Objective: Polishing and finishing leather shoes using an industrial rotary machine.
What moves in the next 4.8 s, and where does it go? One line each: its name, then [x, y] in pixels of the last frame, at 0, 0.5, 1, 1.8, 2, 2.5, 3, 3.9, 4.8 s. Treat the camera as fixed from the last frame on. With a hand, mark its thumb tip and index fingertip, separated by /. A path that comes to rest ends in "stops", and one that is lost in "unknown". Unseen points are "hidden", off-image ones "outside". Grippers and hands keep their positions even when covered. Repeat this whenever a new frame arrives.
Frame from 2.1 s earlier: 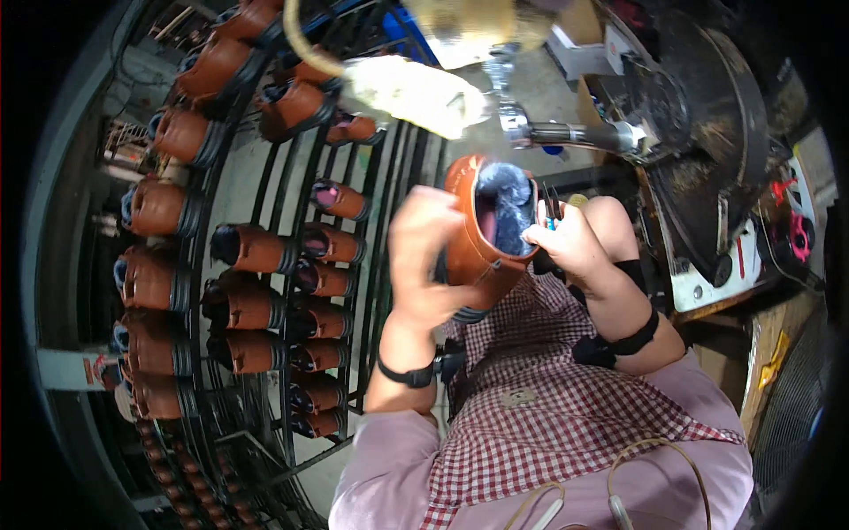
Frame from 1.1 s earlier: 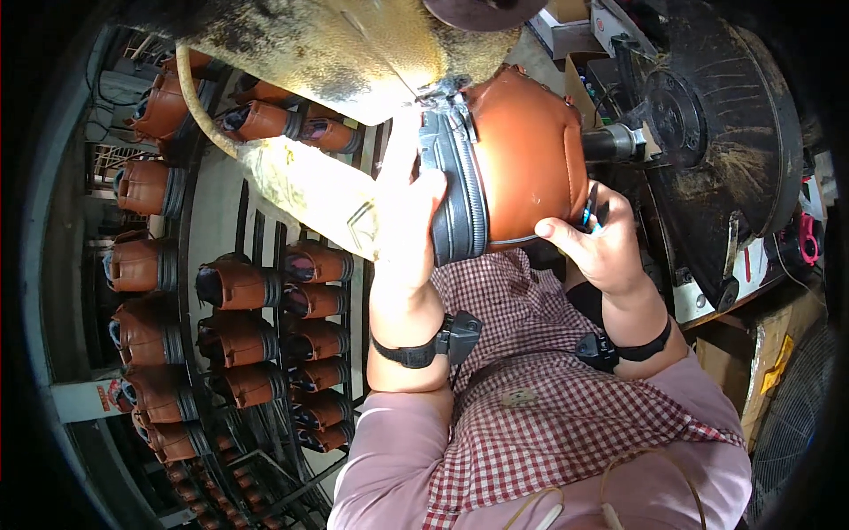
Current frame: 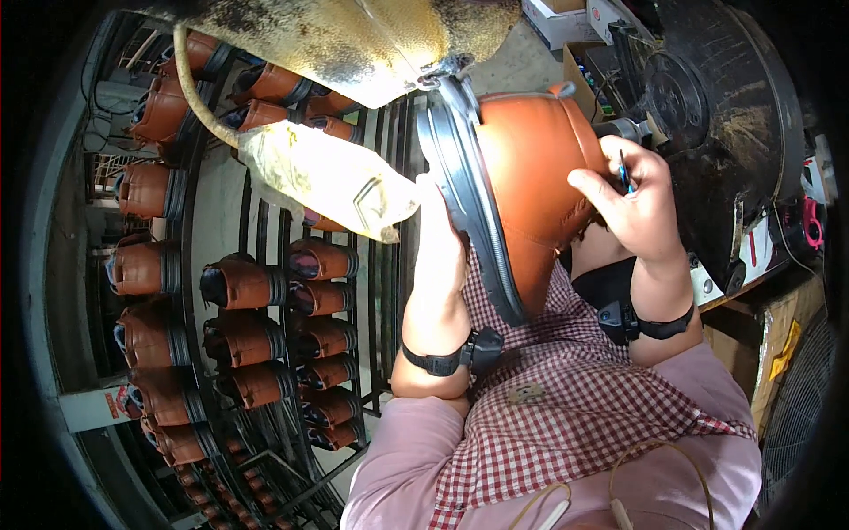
brown leather boot: [515, 192] [521, 210] [512, 164] [508, 133] [518, 151] [554, 233] [566, 241] [510, 144] [375, 232]
blue-handled thread snips: [624, 172] hidden hidden [586, 117] [591, 135] [618, 215] [634, 224] [611, 226] [504, 241]
left hand: [424, 177]/[468, 156] [520, 307]/[456, 219] [468, 194]/[435, 156] [426, 119]/[455, 87] [426, 102]/[454, 84] [446, 141]/[440, 109] [526, 303]/[484, 217] [432, 147]/[420, 99] [407, 273]/[340, 233]
right hand: [570, 173]/[607, 181] [604, 116]/[584, 107] [589, 112]/[572, 73] [574, 104]/[563, 76] [585, 134]/[579, 112] [600, 200]/[583, 162] [631, 183]/[593, 161] [613, 188]/[582, 141] [475, 235]/[492, 228]

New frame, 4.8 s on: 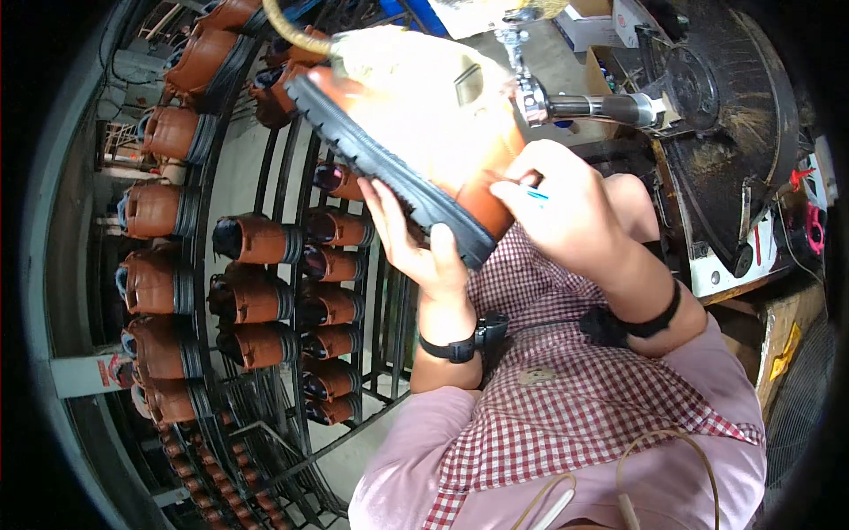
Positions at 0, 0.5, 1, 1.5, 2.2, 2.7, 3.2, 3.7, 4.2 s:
brown leather boot: [418, 166] [435, 198] [257, 189] [260, 197] stops
brown leather boot: [276, 95] [276, 95] [276, 95] [284, 97] [498, 220] [492, 126] [541, 118] [540, 108] [543, 142]
blue-handled thread snips: [533, 193] [514, 196] [499, 198] [527, 209] [573, 214] [596, 141] [624, 162] [630, 142] [644, 146]
left hand: [437, 219]/[371, 180] [386, 232]/[400, 178] [282, 207]/[297, 186] [302, 79]/[282, 78] [444, 254]/[438, 211] [442, 140]/[429, 110] [481, 103]/[461, 66] [470, 63]/[490, 54] [462, 119]/[476, 105]
right hand: [507, 185]/[523, 181] [490, 222]/[481, 203] [498, 203]/[489, 179] [511, 225]/[506, 201] [549, 227]/[538, 221] [558, 140]/[568, 128] [572, 172]/[586, 161] [579, 144]/[589, 135] [598, 140]/[624, 152]

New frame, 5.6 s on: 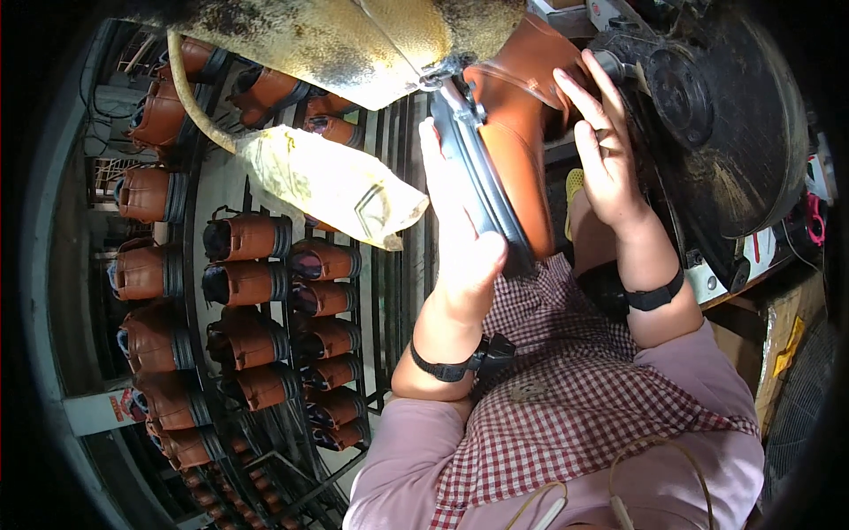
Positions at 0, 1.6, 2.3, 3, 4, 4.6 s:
brown leather boot: [511, 146] [552, 214] [531, 193] [515, 138] [403, 228] [236, 184]
blue-handled thread snips: [604, 143] [620, 209] [643, 211] [645, 212] hidden [548, 216]
left hand: [515, 242]/[428, 135] [540, 258]/[470, 174] [460, 194]/[427, 126] [434, 126]/[430, 91] [346, 243]/[363, 185] [331, 131]/[340, 123]
right hand: [584, 118]/[559, 78] [605, 193]/[583, 145] [626, 187]/[586, 154] [642, 208]/[631, 194] [473, 238]/[460, 224] [534, 216]/[527, 195]

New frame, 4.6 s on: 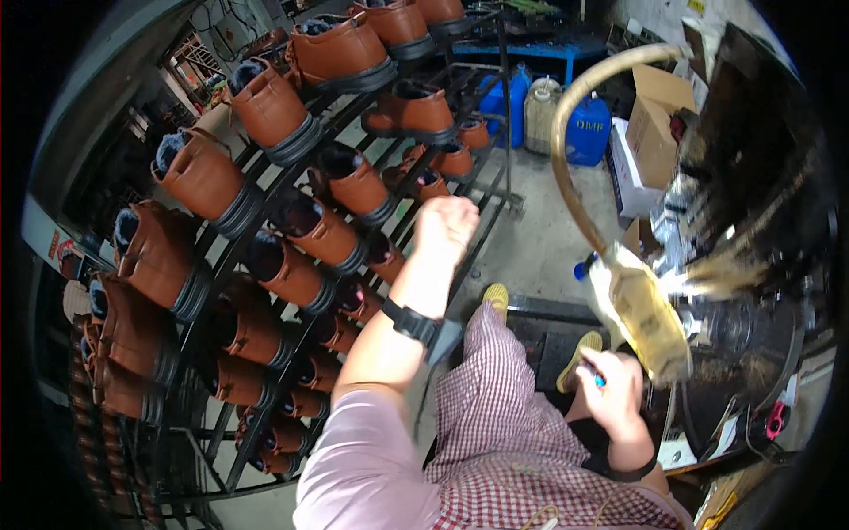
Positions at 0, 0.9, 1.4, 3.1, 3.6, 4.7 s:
brown leather boot: [411, 111] [556, 347] [489, 335] [592, 328] [591, 363] [594, 304]
blue-handled thread snips: [594, 375] [582, 368] [621, 380] [676, 365] [695, 348] [665, 318]
left hand: [439, 197]/[449, 194] [560, 414]/[543, 407] [456, 395]/[475, 348] [594, 330]/[580, 278] [592, 452]/[553, 367] [589, 342]/[596, 324]
right hand: [583, 371]/[586, 352] [556, 374]/[554, 371] [602, 365]/[597, 375] [640, 354]/[658, 365] [669, 335]/[665, 332] [660, 297]/[669, 269]

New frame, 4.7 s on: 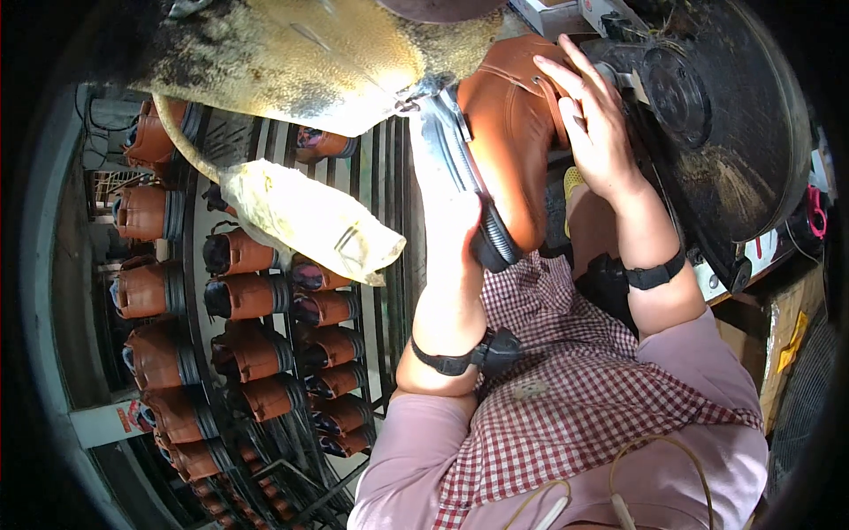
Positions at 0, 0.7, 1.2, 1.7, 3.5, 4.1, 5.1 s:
brown leather boot: [501, 146] [527, 177] [546, 232] [540, 228] [514, 216] [521, 200] [500, 155]
blue-handled thread snips: [581, 119] [595, 165] [631, 229] hidden [559, 205] [638, 214] [606, 142]
left hand: [456, 201]/[471, 174] [399, 113]/[436, 97] [456, 164]/[381, 113] [493, 290]/[447, 193] [500, 254]/[447, 185] [487, 247]/[435, 172] [411, 149]/[420, 106]
right hand: [562, 99]/[540, 62] [590, 168]/[585, 145] [612, 204]/[585, 155] [635, 184]/[593, 156] [547, 26]/[604, 105] [583, 214]/[604, 183] [543, 146]/[548, 96]

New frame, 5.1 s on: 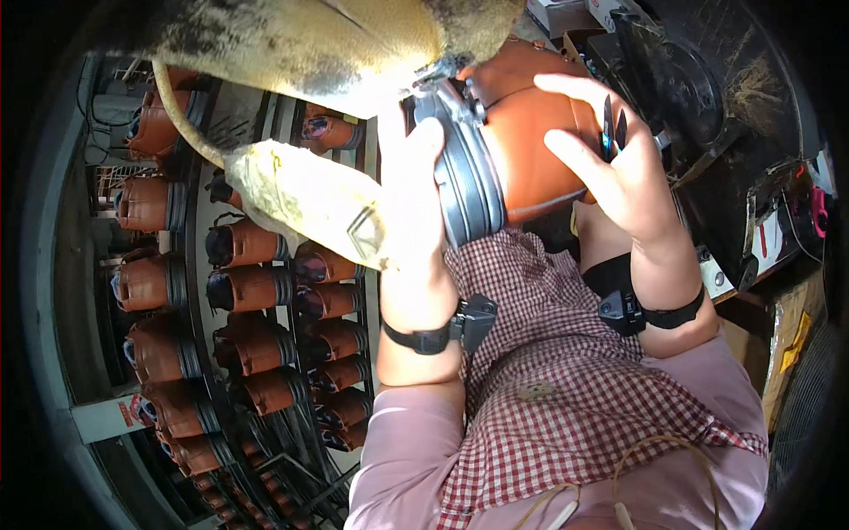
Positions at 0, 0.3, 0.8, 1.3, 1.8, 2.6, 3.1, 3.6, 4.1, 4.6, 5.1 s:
brown leather boot: [504, 146] [488, 170] [431, 224] [334, 322] [343, 292] [388, 275] [412, 241] [249, 141] [245, 158] stops
brown leather boot: [192, 453] [192, 453] [192, 453] [192, 453] [192, 453] [192, 453] [192, 453] [192, 453] [192, 453] [228, 459] [510, 338]
blue-handled thread snips: [612, 132] [648, 146] [540, 277] [496, 263] hidden hidden [533, 249] [570, 221] [565, 246] [506, 346] [558, 292]
left hand: [412, 139]/[422, 96] [399, 167]/[378, 119] unknown
right hand: [547, 136]/[553, 86] [655, 150]/[659, 138] [494, 269]/[533, 244] [441, 256]/[478, 226] [435, 226]/[457, 187] [475, 184]/[452, 148] [520, 233]/[514, 228] [571, 224]/[556, 213] [554, 252]/[551, 242] [496, 360]/[479, 344] [539, 321]/[539, 310]

